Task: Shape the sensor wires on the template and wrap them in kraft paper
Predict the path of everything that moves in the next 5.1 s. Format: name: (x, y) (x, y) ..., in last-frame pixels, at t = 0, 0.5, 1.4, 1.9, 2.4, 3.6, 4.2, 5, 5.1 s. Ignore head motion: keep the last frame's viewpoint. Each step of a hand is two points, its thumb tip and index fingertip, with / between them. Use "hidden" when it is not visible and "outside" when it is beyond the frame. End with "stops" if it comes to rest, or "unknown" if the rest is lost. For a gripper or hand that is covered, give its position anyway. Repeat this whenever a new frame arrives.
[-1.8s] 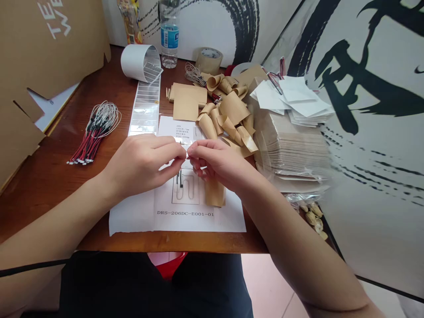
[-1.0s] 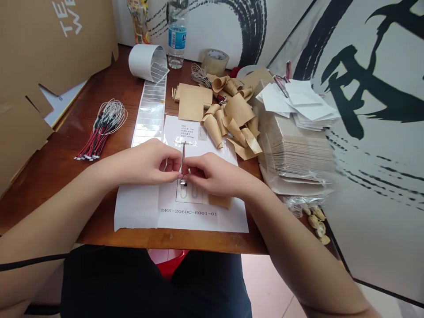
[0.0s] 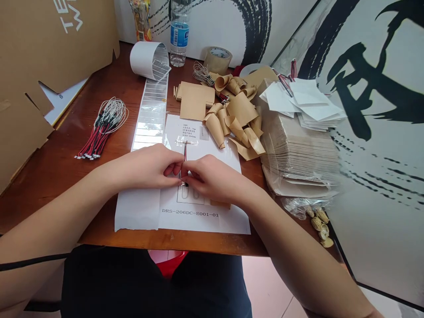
left hand: (180, 181)/(169, 178) (177, 181)/(169, 179) (181, 182)/(171, 177) (181, 181)/(173, 178) (182, 176)/(174, 171) (184, 182)/(175, 175) (180, 176)/(174, 174) (182, 176)/(176, 166) (182, 175)/(176, 167)
right hand: (189, 179)/(187, 183) (188, 179)/(186, 183) (187, 180)/(188, 182) (186, 164)/(191, 164) (186, 155)/(195, 160) (196, 143)/(204, 149) (196, 142)/(204, 151) (194, 146)/(205, 153) (194, 146)/(205, 153)

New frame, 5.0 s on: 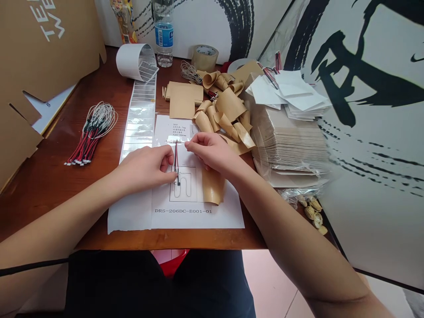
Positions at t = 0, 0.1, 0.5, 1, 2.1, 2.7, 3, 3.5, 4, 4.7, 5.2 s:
left hand: (174, 176)/(167, 167) (174, 175)/(167, 167) (174, 181)/(167, 172) (173, 179)/(166, 173) stops

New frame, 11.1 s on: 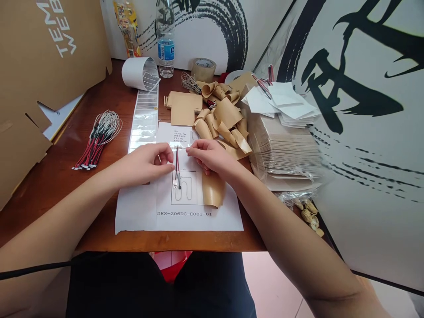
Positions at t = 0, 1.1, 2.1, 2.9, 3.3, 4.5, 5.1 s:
left hand: (175, 168)/(170, 166) (141, 127)/(136, 115) (181, 174)/(185, 162) (181, 176)/(184, 164) (179, 176)/(183, 165) (181, 184)/(185, 165) (181, 188)/(187, 163)
right hand: (185, 150)/(194, 156) (198, 154)/(213, 164) (189, 165)/(200, 175) (201, 169)/(199, 175) (209, 171)/(197, 174) (192, 169)/(193, 170) (191, 164)/(196, 170)

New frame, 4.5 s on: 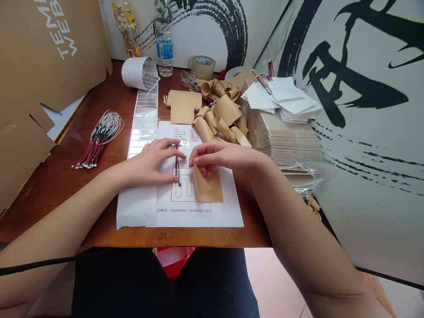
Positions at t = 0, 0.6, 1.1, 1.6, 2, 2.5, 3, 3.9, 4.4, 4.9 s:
red and black sensor wire with white loop: (178, 170) (177, 170) (178, 170) (177, 169) (177, 170) (177, 159) (176, 156) (176, 170) stops
kraft backing paper: (207, 184) (208, 184) (208, 184) (207, 183) (203, 186) (198, 187) (197, 188) (200, 190) (239, 169) hidden
left hand: (180, 181)/(184, 163) (181, 186)/(186, 161) (182, 168)/(183, 148) (178, 160)/(180, 148) (178, 159)/(181, 150) (174, 155)/(181, 146) (179, 166)/(180, 144) (177, 165)/(180, 143) (174, 194)/(181, 145) (174, 193)/(180, 144)
right hand: (191, 166)/(192, 168) (190, 161)/(195, 167) (186, 166)/(197, 166) (185, 165)/(196, 166) (184, 171)/(190, 168) (177, 175)/(183, 170) (175, 170)/(182, 172) (184, 177)/(199, 180) (241, 155)/(254, 164) unknown

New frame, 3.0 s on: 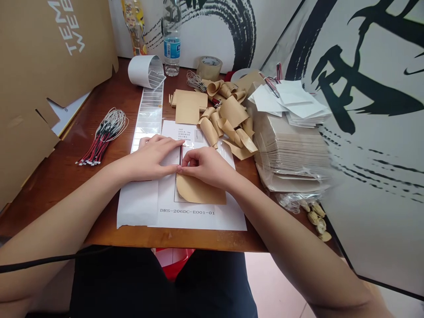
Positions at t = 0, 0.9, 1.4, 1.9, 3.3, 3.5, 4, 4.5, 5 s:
red and black sensor wire with white loop: (181, 155) (180, 170) stops
kraft backing paper: (200, 189) (204, 191) (244, 172) hidden (244, 141) stops
left hand: (183, 166)/(184, 144) (181, 165)/(184, 143) (177, 194)/(185, 145) (178, 193)/(184, 144) (183, 154)/(185, 150) (182, 154)/(185, 150) (182, 153)/(185, 150) (180, 154)/(185, 150) (178, 168)/(186, 149)
right hand: (178, 170)/(186, 172) (188, 177)/(204, 181) (247, 157)/(261, 167) unknown

